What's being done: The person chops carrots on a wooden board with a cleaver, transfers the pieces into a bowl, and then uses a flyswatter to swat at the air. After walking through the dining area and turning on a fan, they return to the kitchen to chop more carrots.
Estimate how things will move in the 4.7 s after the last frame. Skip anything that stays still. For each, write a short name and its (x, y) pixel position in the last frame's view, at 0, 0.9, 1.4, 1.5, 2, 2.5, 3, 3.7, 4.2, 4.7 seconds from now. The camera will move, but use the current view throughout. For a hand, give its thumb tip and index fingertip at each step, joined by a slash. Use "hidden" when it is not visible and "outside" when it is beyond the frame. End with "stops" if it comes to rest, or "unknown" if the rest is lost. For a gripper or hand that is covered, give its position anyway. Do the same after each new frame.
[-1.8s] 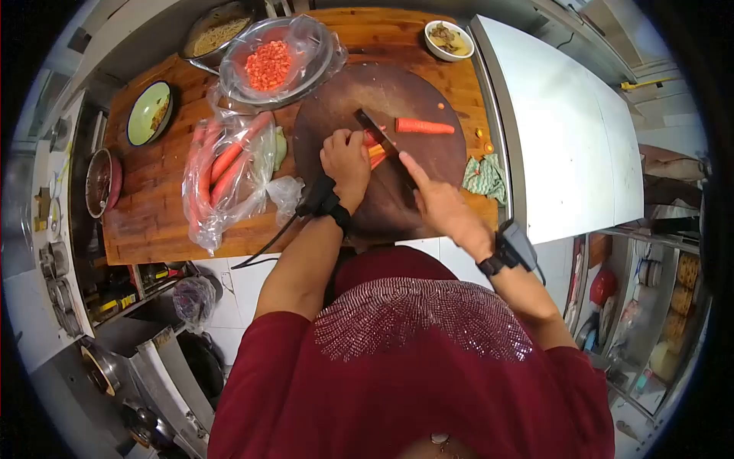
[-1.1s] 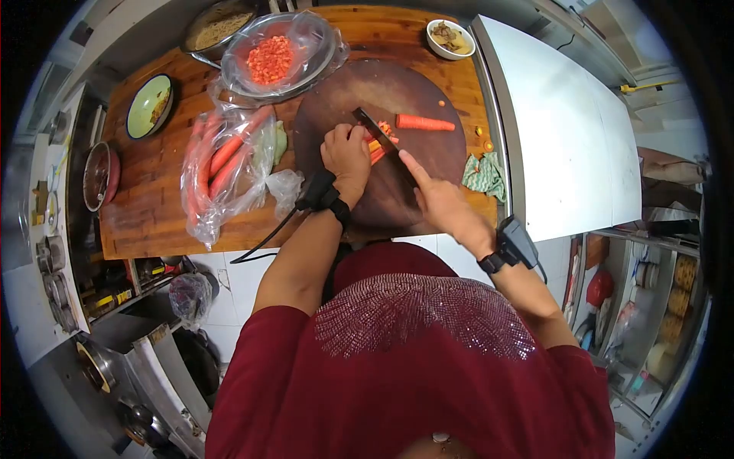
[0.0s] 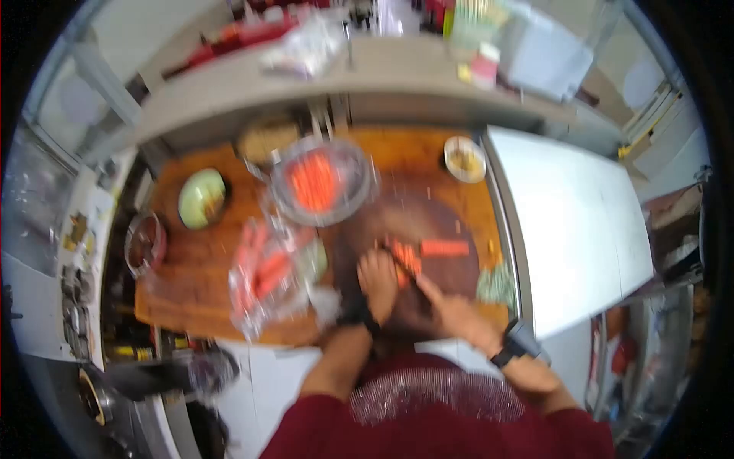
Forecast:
steel cleaver with wooden handle: (404, 269) (406, 274) (398, 267) (404, 273) (397, 266) (402, 280) (395, 276) (389, 270) (386, 275) (383, 275)
left hand: (390, 259)/(384, 254) (386, 260)/(382, 256) (386, 265)/(384, 261) (385, 263)/(383, 259) (379, 263)/(378, 258) (380, 268)/(379, 262) (380, 269)/(376, 263) (369, 268)/(367, 263) stops
right hand: (432, 310)/(424, 275) (440, 316)/(429, 276) (434, 306)/(420, 271) (441, 312)/(425, 278) (428, 303)/(414, 268) (435, 320)/(421, 284) (430, 317)/(415, 281) (423, 311)/(410, 276) (419, 317)/(404, 282) (420, 316)/(404, 282)

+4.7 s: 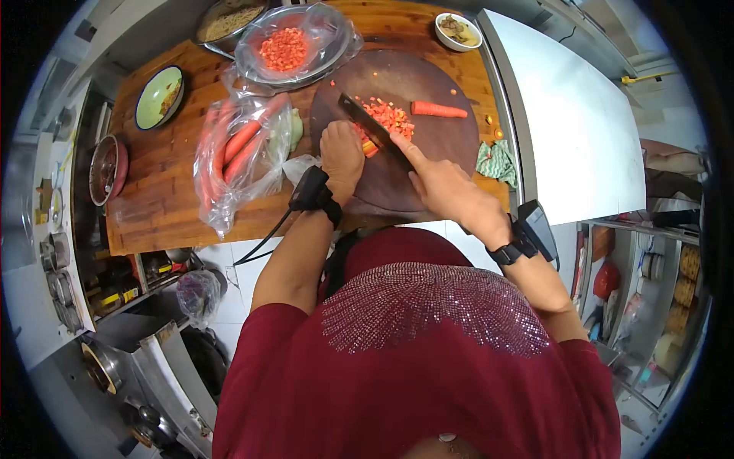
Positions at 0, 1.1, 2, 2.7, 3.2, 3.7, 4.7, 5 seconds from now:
steel cleaver with wooden handle: (373, 127) (382, 130) (362, 126) (357, 127) (364, 133) (359, 129) (360, 136) (360, 137)
left hand: (356, 132)/(351, 127) (364, 145)/(357, 141) (350, 131)/(345, 126) (351, 134)/(346, 128) (343, 138)/(340, 131) (346, 138)/(343, 131) (336, 137)/(335, 132) (347, 140)/(345, 135)
right hand: (421, 178)/(399, 135) (427, 180)/(408, 137) (406, 169)/(385, 128) (402, 183)/(384, 140) (406, 176)/(384, 135) (400, 170)/(377, 131) (394, 175)/(374, 132) (395, 181)/(384, 138)

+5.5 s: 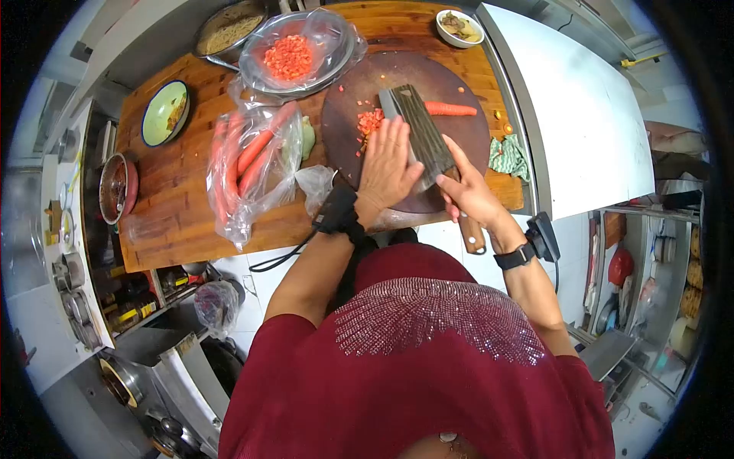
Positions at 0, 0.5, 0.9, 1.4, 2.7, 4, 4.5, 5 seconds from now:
steel cleaver with wooden handle: (417, 135) (396, 129) (437, 173) (445, 173) (389, 91) (449, 170) (430, 125) (396, 114)
bunch of chopped carrot sticks and cubes: (375, 124) (372, 118) (390, 132) (401, 130) (368, 51) (289, 58) stops
left hand: (417, 163)/(404, 124) (351, 115)/(396, 103) (351, 105)/(378, 95) (402, 176)/(387, 122) (380, 47)/(355, 33) (392, 148)/(376, 96) (415, 102)/(406, 79) (386, 72)/(382, 63)
right hand: (438, 181)/(443, 140) (432, 170)/(420, 148) (460, 219)/(464, 191) (446, 217)/(463, 191) (389, 125)/(407, 83) (456, 220)/(471, 188) (433, 171)/(449, 142) (395, 157)/(409, 119)

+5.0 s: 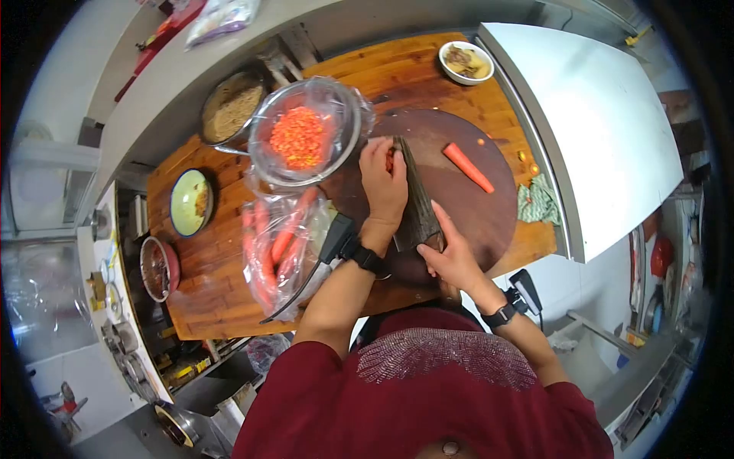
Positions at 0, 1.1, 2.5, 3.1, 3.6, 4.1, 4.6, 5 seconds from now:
steel cleaver with wooden handle: (415, 200) (508, 202) (428, 227) (447, 241) (427, 229) (446, 241) (427, 235) (436, 221)
tapered carrot piece: (468, 168) (450, 221) (436, 240) (439, 244) stops
long carrot slice: hidden hidden hidden (428, 223) (428, 223) (428, 223) (428, 223) (450, 210)
left hand: (398, 154)/(391, 143) (439, 226)/(448, 214) (429, 246)/(431, 239) (429, 248)/(430, 241) (430, 246)/(431, 239) (429, 246)/(429, 241) (430, 247)/(429, 241) (435, 245)/(434, 237)
right hand: (419, 248)/(430, 200) (523, 255)/(540, 219) (487, 248)/(482, 238) (510, 259)/(508, 250) (484, 250)/(480, 243) (509, 258)/(504, 249) (485, 253)/(481, 246) (497, 246)/(493, 237)

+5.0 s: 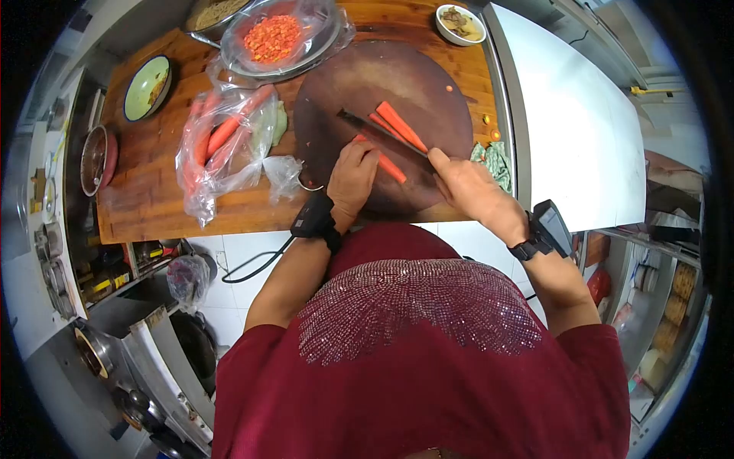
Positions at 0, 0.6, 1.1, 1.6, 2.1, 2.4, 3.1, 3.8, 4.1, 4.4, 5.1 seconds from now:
steel cleaver with wooden handle: (385, 133) (382, 149) (385, 153) (401, 127) (397, 130) (397, 129) (466, 116) (388, 168) (404, 147) (403, 157) (405, 160)
tapered carrot piece: (383, 162) (382, 163) (384, 165) (392, 170) (392, 170) (392, 170) (392, 170) (360, 189) (389, 161) stops
long carrot slice: (403, 126) (403, 123) (403, 123) (403, 123) (403, 123) (403, 123) (450, 119) (473, 152) stops
left hand: (377, 162)/(379, 154) (375, 161)/(375, 155) (374, 162)/(373, 156) (385, 144)/(385, 138) (380, 135)/(379, 129) (379, 134)/(379, 130) (397, 118)/(402, 117) (346, 192)/(355, 179) (374, 169)/(379, 157) (380, 165)/(385, 156) (379, 166)/(382, 158)
right hand: (443, 175)/(441, 164) (433, 191)/(434, 181) (439, 191)/(438, 181) (459, 168)/(457, 160) (456, 167)/(449, 159) (446, 167)/(444, 158) (489, 173)/(502, 164) (432, 206)/(438, 194) (444, 187)/(451, 178) (458, 197)/(453, 189) (458, 198)/(452, 189)

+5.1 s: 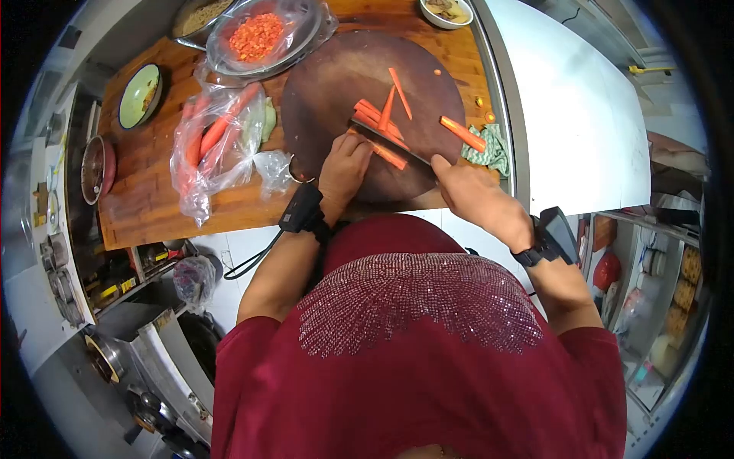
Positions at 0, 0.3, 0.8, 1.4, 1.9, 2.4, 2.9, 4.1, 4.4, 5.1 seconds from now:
steel cleaver with wooden handle: (392, 146) (382, 142) (382, 143) (392, 145) (400, 147) (387, 136) (379, 142) (372, 145) (404, 120) (425, 119)
tapered carrot piece: (382, 151) (381, 152) (382, 153) (386, 138) (389, 126) stops
long carrot slice: (463, 133) (463, 133) (463, 133) (471, 137) (451, 102) (377, 151) (374, 150) (368, 153) (377, 156) (368, 151)
left hand: (368, 154)/(370, 146) (366, 155)/(369, 147) (370, 154)/(371, 148) (446, 133)/(457, 126) (426, 111)/(439, 93) (358, 158)/(366, 143) (361, 156)/(363, 146) (361, 155)/(361, 149) (366, 139)/(365, 132) (347, 157)/(353, 147)
right hand: (450, 182)/(443, 173) (436, 178)/(437, 168) (440, 178)/(435, 169) (440, 195)/(431, 181) (437, 181)/(437, 169) (441, 165)/(442, 155) (440, 173)/(439, 166) (429, 180)/(426, 170) (451, 168)/(459, 157) (464, 171)/(473, 162)

